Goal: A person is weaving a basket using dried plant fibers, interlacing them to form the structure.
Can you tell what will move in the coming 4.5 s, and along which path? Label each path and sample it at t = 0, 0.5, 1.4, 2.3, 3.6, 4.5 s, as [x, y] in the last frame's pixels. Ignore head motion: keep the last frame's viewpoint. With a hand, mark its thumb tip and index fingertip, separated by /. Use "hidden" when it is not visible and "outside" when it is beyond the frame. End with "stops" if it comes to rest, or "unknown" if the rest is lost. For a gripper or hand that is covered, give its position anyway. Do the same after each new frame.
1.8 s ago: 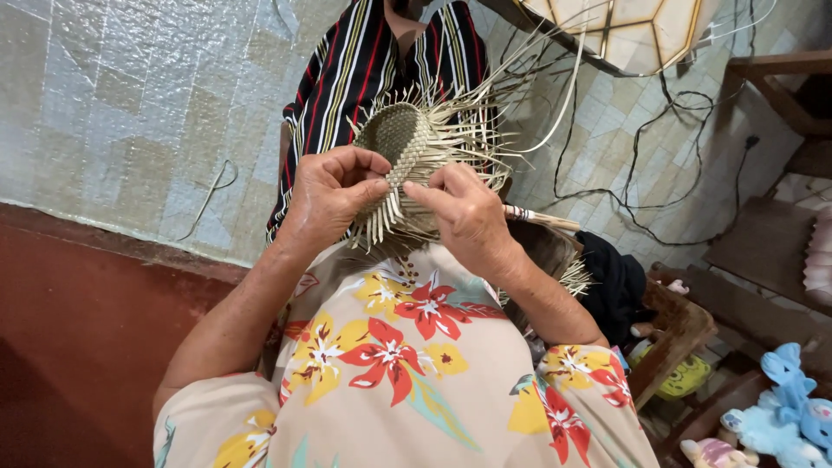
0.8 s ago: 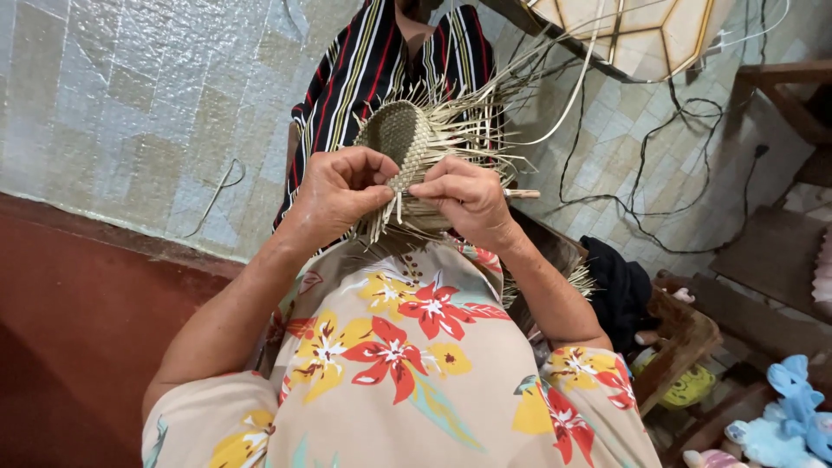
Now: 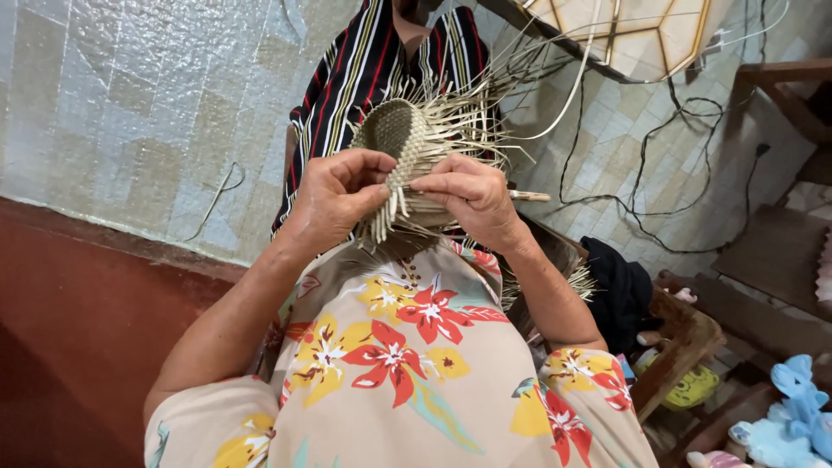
left hand: [388, 195]/[392, 165] [397, 205]/[394, 165] [390, 178]/[387, 179] [378, 175]/[384, 176] [364, 205]/[369, 199] [368, 215]/[370, 208]
right hand: [425, 189]/[416, 189] [428, 188]/[417, 187] [422, 198]/[406, 196] [406, 198]/[399, 197] stops

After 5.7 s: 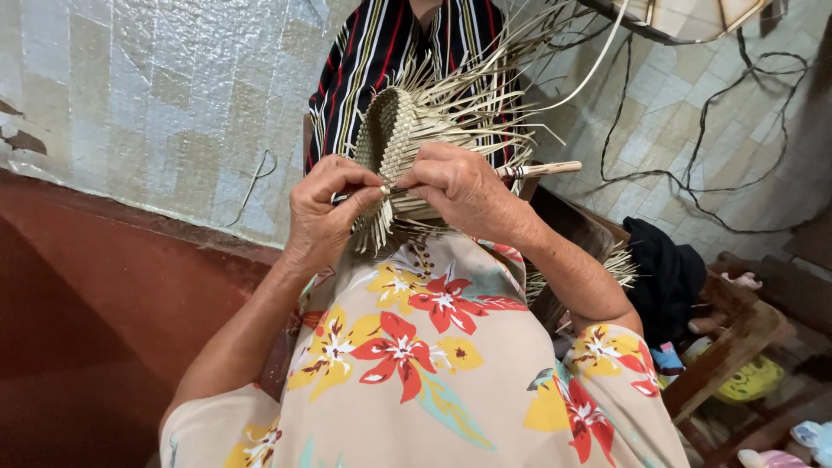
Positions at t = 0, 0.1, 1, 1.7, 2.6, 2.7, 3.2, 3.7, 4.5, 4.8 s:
left hand: [385, 190]/[380, 183] [387, 194]/[384, 185] [385, 196]/[396, 197] [384, 194]/[383, 190] [389, 197]/[384, 191] [389, 195]/[383, 190] [387, 192]/[389, 191] [391, 190]/[391, 192] [383, 183]/[376, 186] [387, 183]/[382, 187]
right hand: [409, 186]/[405, 188] [410, 189]/[406, 189] [428, 182]/[408, 190] [414, 188]/[407, 188] [420, 187]/[416, 189] [421, 186]/[417, 187] [418, 192]/[420, 185] [412, 190]/[417, 186] stops

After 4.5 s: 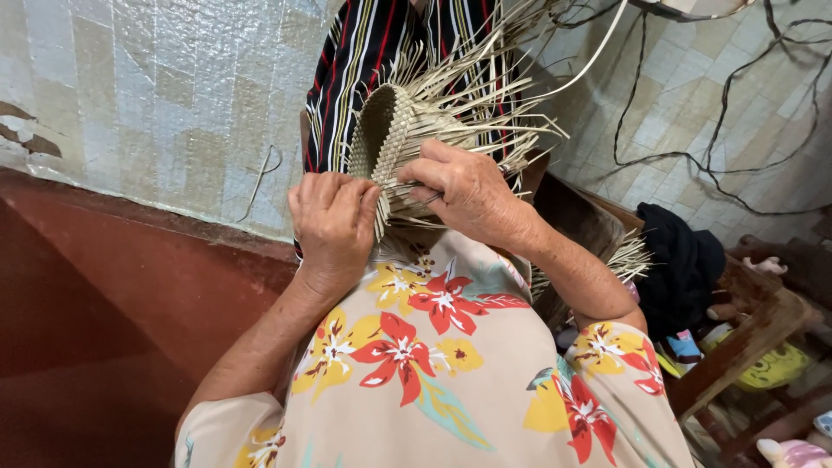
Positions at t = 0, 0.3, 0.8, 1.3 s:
left hand: [378, 183]/[371, 186] [382, 183]/[377, 187] [384, 196]/[385, 196] [390, 198]/[393, 204]

